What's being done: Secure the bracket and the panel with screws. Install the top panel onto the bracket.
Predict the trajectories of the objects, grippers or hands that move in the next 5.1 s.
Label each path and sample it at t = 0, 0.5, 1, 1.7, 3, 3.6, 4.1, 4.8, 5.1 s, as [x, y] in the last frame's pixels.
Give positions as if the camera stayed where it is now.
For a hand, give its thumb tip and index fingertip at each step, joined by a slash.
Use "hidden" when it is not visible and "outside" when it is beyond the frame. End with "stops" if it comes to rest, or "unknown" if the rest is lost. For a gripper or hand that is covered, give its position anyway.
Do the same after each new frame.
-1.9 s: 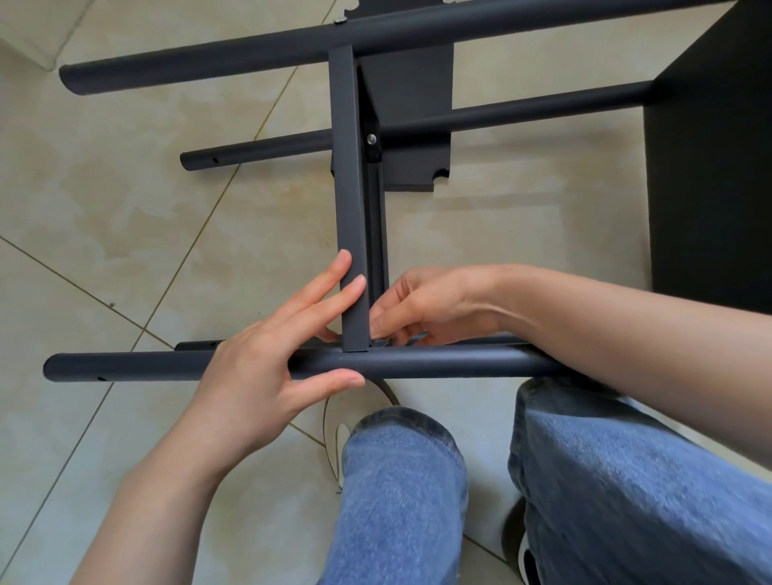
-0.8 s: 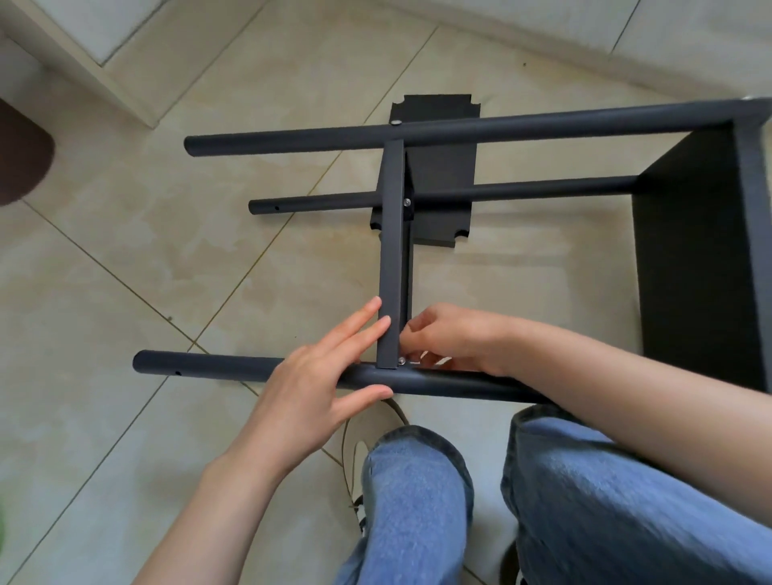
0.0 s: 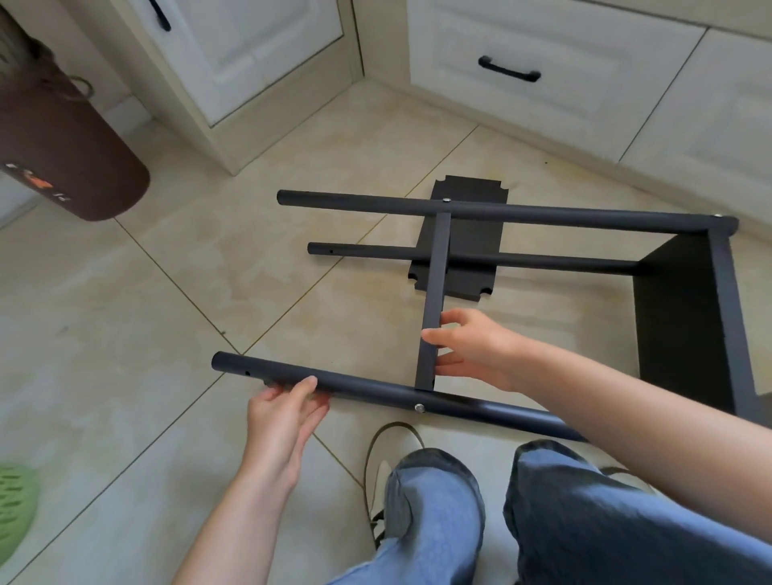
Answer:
black metal shelf rack frame: [437, 296] [450, 288] [447, 226] [620, 168] [634, 230] [700, 246] [764, 254] [736, 274] [736, 274]
left hand: [313, 381]/[307, 377] [334, 340]/[323, 323] [361, 185]/[322, 153] unknown
right hand: [419, 335]/[433, 319] [427, 321]/[447, 298] [468, 247]/[485, 226] [727, 210]/[693, 169] outside/[733, 296] outside [770, 366]/[716, 371] [419, 292]/[414, 301] [428, 256]/[441, 265]

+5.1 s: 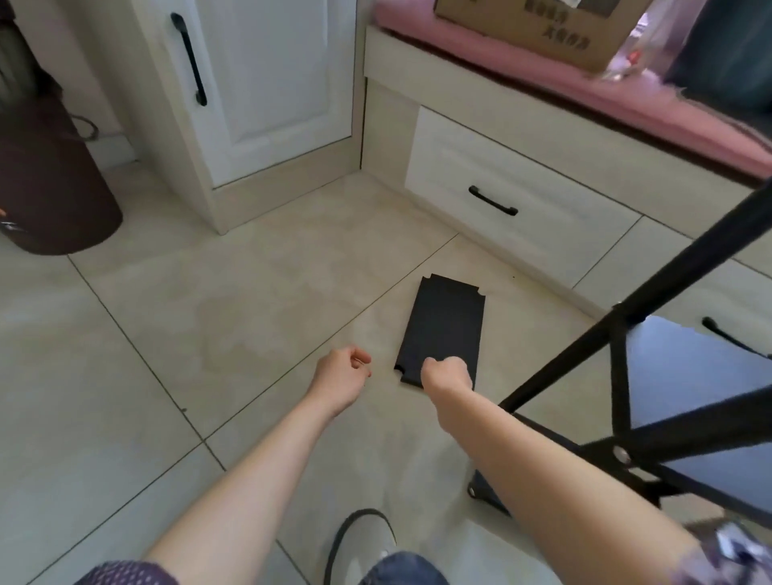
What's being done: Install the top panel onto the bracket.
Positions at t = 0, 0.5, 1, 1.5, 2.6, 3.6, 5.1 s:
black panel with notched corners: [443, 329] [441, 335] [436, 341] [411, 348] outside outside outside
left hand: [361, 369]/[370, 365] [399, 376]/[394, 360] [402, 363]/[395, 362] [371, 367]/[370, 366] unknown
right hand: [433, 364]/[439, 371] [463, 396]/[471, 402] [449, 386]/[462, 399] [426, 387]/[431, 385] unknown

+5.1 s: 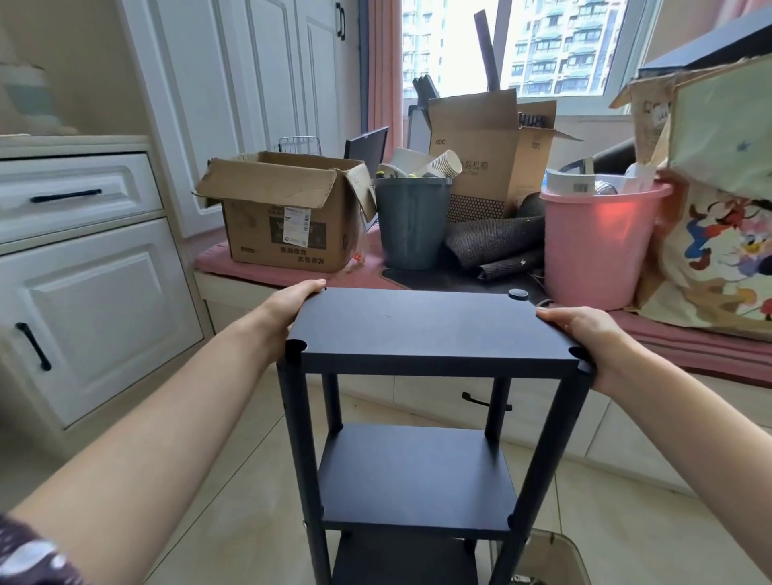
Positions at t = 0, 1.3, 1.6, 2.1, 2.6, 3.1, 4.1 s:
left hand: [325, 281]/[332, 300] [311, 324]/[330, 352] [308, 322]/[326, 359] [309, 328]/[320, 352] [306, 333]/[321, 340] [313, 329]/[323, 347] [303, 317]/[328, 353]
right hand: [532, 316]/[530, 326] [533, 317]/[535, 318] [534, 316]/[534, 322] [528, 315]/[525, 322] [519, 296]/[519, 308] [529, 303]/[526, 314] [531, 297]/[536, 315]

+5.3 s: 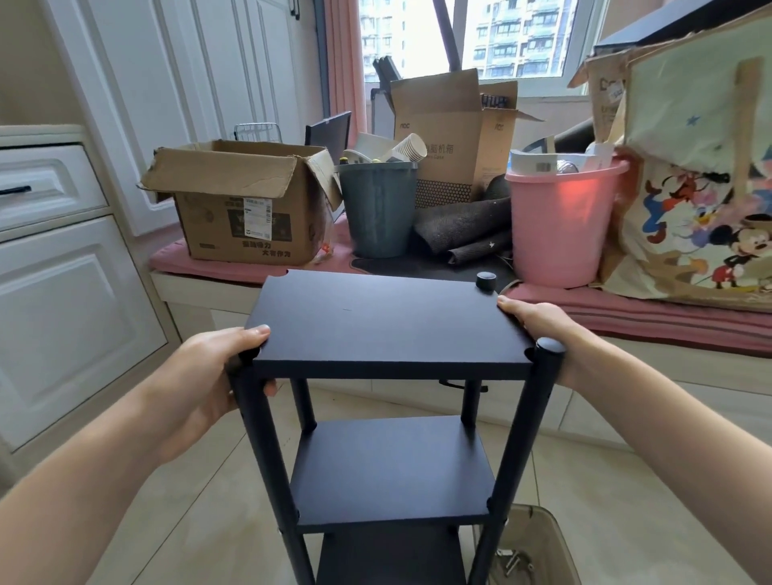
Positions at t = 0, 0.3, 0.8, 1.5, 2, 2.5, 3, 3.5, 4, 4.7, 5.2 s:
black panel with notched corners: [388, 320] [399, 322] [398, 325] [398, 332] [399, 329] [399, 330] [400, 335] [391, 339] [397, 342] [392, 369] [395, 373]
left hand: [267, 328]/[285, 354] [273, 336]/[291, 346] [271, 346]/[291, 349] [267, 341]/[289, 353] [280, 261]/[311, 295] [289, 274]/[305, 305] [284, 292]/[303, 318] [279, 312]/[300, 328] [287, 313]/[298, 332] [294, 342]/[300, 363] [246, 349]/[264, 363]
right hand: [490, 298]/[490, 320] [495, 298]/[494, 323] [493, 298]/[494, 326] [484, 307]/[474, 330] [484, 303]/[475, 328] [481, 303]/[475, 329] [484, 305]/[478, 330] [477, 305]/[474, 329] [482, 308]/[473, 330] [474, 336]/[474, 360] [485, 339]/[480, 363]

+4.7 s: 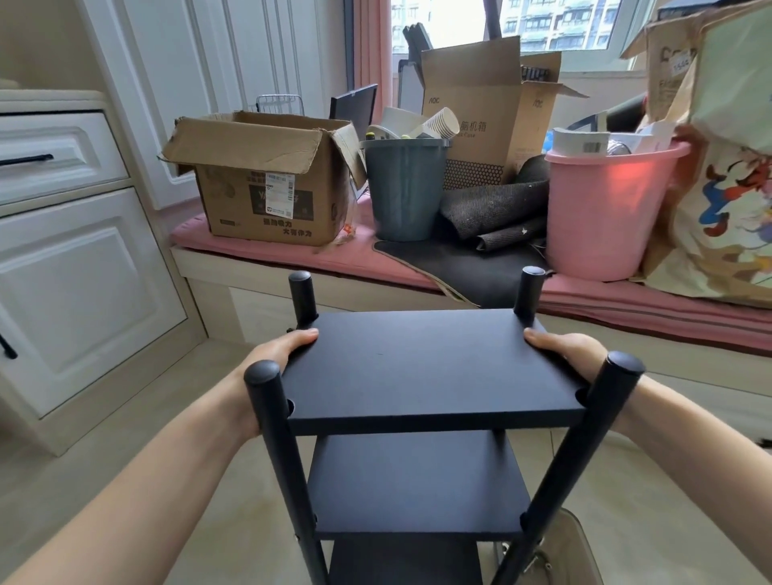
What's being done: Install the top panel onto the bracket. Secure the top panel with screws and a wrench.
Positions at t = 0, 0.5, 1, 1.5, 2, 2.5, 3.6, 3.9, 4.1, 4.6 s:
black metal shelf rack frame: [416, 482] [419, 483] [406, 473] [384, 467] [369, 459] [398, 469] [392, 433] stops
black panel with notched corners: [425, 364] [427, 368] [415, 357] [415, 354] [418, 353] [425, 346] [456, 338] [473, 345] [474, 348] [455, 344]
left hand: [321, 330]/[326, 352] [271, 336]/[289, 351] [241, 332]/[241, 313] [563, 503]/[478, 370] [574, 489]/[491, 382] [541, 469]/[494, 377] [538, 413]/[498, 363] [544, 413]/[515, 365] [540, 410]/[519, 364] [536, 421]/[496, 366]
right hand: [516, 333]/[514, 359] [529, 337]/[522, 363] [532, 346]/[510, 374] [534, 346]/[514, 365] [533, 345]/[520, 368] [528, 354]/[506, 364] outside outside outside [523, 574]/[528, 575]

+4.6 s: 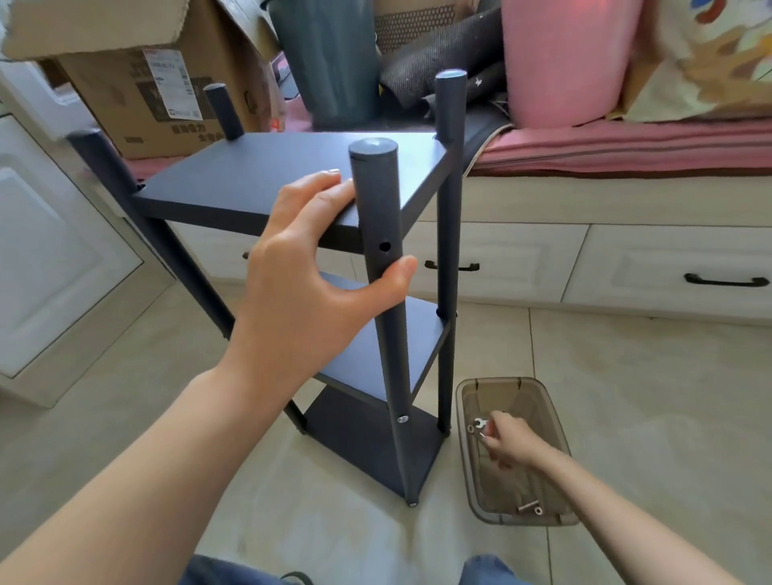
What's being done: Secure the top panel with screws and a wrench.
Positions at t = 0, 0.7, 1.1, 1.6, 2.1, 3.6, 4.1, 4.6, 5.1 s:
black panel with notched corners: [296, 177] [231, 180] [218, 193] [229, 191] [265, 198] [262, 199] [239, 181] [245, 186] [251, 187]
long silver screw: hidden [360, 263] [327, 301] [309, 281] [311, 275] [308, 280] [299, 280] [292, 279] [281, 288]
left hand: [407, 258]/[369, 205] [415, 277]/[347, 180] [398, 282]/[340, 193] [314, 254]/[298, 162] [264, 230]/[202, 244] [327, 214]/[339, 212] [320, 212]/[313, 197] [320, 211]/[320, 207] [323, 213]/[322, 212]
right hand: [487, 437]/[491, 438] [398, 272]/[420, 256] [370, 321]/[384, 306] [343, 286]/[367, 283] [338, 283]/[378, 282] [344, 288]/[376, 291] [338, 286]/[368, 292] [334, 288]/[367, 295] [323, 294]/[366, 297]

